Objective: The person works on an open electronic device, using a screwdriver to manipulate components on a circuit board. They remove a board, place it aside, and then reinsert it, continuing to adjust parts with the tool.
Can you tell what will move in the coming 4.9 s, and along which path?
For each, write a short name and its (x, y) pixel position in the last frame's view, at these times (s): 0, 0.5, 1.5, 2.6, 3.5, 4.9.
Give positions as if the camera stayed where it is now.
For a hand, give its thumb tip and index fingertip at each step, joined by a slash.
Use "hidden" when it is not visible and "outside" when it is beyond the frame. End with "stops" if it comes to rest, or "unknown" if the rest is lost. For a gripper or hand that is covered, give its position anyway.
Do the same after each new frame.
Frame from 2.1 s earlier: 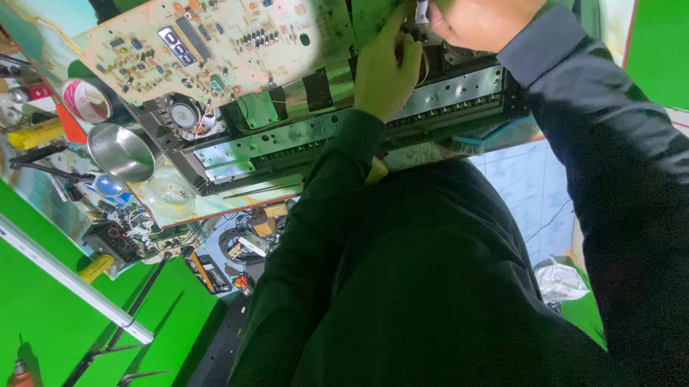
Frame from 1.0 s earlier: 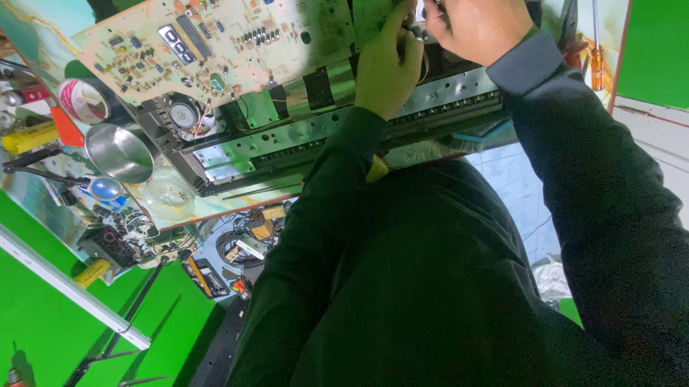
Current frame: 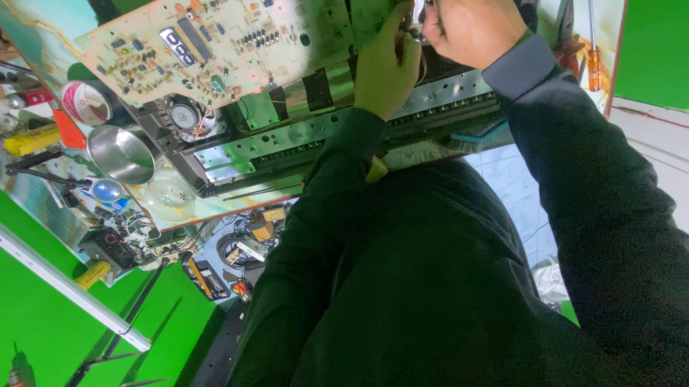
left hand: (410, 40)/(405, 2) (412, 40)/(409, 2) (400, 37)/(395, 36) (413, 56)/(415, 30) (403, 81)/(401, 76) (392, 101)/(402, 95)

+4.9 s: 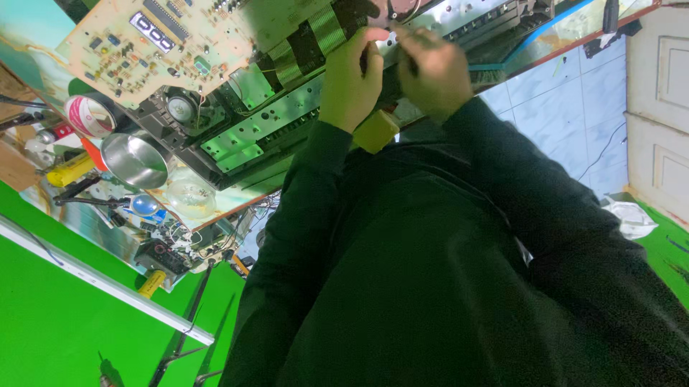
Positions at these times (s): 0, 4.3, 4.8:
left hand: (375, 46)/(385, 36) outside outside
right hand: (406, 52)/(399, 24) outside outside

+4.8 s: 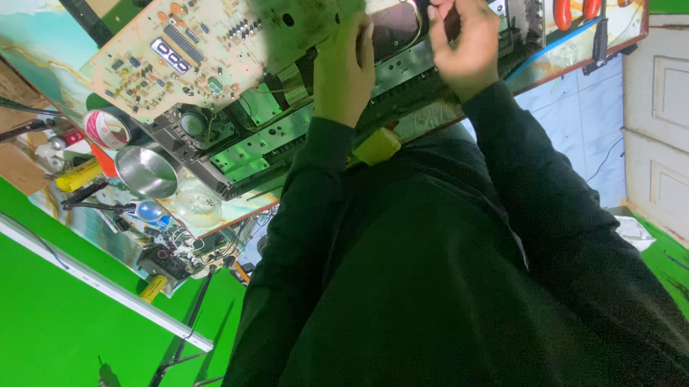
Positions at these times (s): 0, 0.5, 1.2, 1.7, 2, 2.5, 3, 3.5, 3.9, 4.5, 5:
left hand: (373, 31)/(368, 23) (373, 19)/outside (368, 16)/outside (364, 10)/outside (366, 10)/outside outside outside outside (277, 77)/(365, 43) (299, 104)/(350, 93) (300, 70)/(320, 84)
right hand: (435, 13)/(440, 11) outside outside outside outside outside outside (369, 59)/(365, 46) (368, 136)/(367, 127) (330, 169)/(326, 151) (393, 88)/(396, 80)

